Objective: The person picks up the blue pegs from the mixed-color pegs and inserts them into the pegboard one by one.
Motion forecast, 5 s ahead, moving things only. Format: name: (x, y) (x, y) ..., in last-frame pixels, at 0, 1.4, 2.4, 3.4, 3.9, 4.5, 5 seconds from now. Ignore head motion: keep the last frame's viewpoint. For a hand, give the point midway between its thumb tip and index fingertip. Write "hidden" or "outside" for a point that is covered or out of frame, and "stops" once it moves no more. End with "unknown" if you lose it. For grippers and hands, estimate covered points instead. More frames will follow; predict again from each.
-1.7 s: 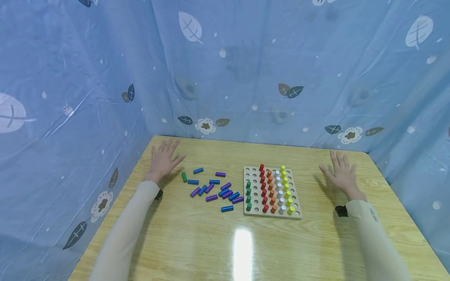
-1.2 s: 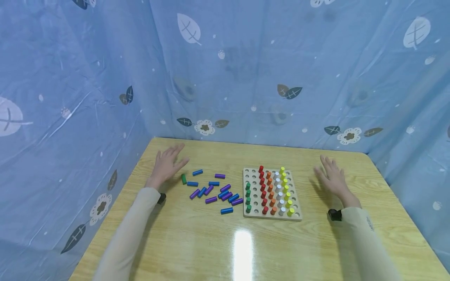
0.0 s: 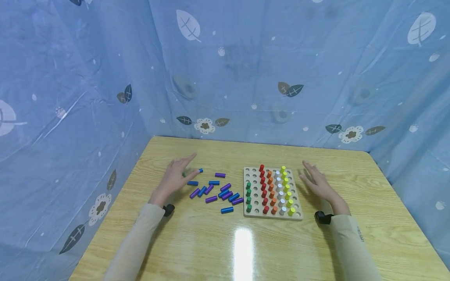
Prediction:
left hand: (197, 163) (214, 177) (227, 192) (232, 210) (231, 213) (233, 214) (236, 212)
right hand: (305, 169) (299, 178) (297, 182) stops

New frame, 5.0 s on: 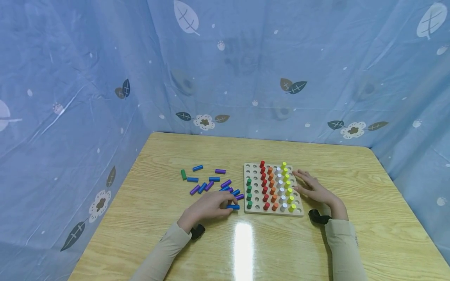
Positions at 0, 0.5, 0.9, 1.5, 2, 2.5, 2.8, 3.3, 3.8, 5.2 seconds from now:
blue peg: (233, 207) (236, 203) (240, 200) (246, 193) (251, 188) (255, 187) (256, 188) (258, 191) (258, 191) (256, 177)
left hand: (236, 209) (238, 206) (242, 202) (248, 195) (254, 188) (258, 187) (260, 189) (261, 193) (262, 193) (259, 177)

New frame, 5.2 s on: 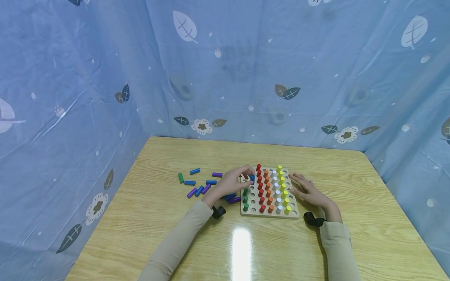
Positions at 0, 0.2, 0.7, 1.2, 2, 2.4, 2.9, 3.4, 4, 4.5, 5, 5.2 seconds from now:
blue peg: (252, 179) (252, 176) (255, 169) (252, 166) stops
left hand: (255, 179) (256, 176) (258, 169) (255, 166) (254, 165) (255, 166) (255, 166) (255, 166) (255, 167) (254, 167) stops

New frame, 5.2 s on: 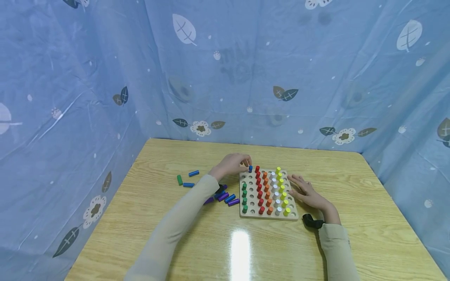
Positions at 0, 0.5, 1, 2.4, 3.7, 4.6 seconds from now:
left hand: (251, 168) (249, 169) (246, 173) (242, 186) (236, 197) (237, 199)

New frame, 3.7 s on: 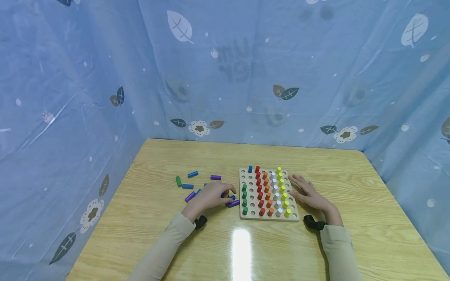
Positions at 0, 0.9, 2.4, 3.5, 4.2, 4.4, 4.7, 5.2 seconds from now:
blue peg: (232, 198) (233, 199) (234, 198) (239, 190) (243, 184) (244, 183) (246, 182) (247, 178)
left hand: (236, 198) (236, 200) (237, 201) (243, 192) (246, 186) (247, 184) (249, 183) (250, 179)

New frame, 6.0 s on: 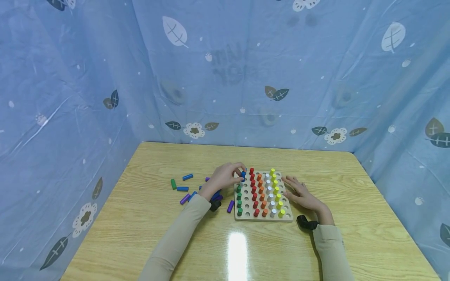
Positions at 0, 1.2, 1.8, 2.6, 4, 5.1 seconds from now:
left hand: (246, 176) (246, 175) (247, 176) (244, 177) (231, 182) (222, 192)

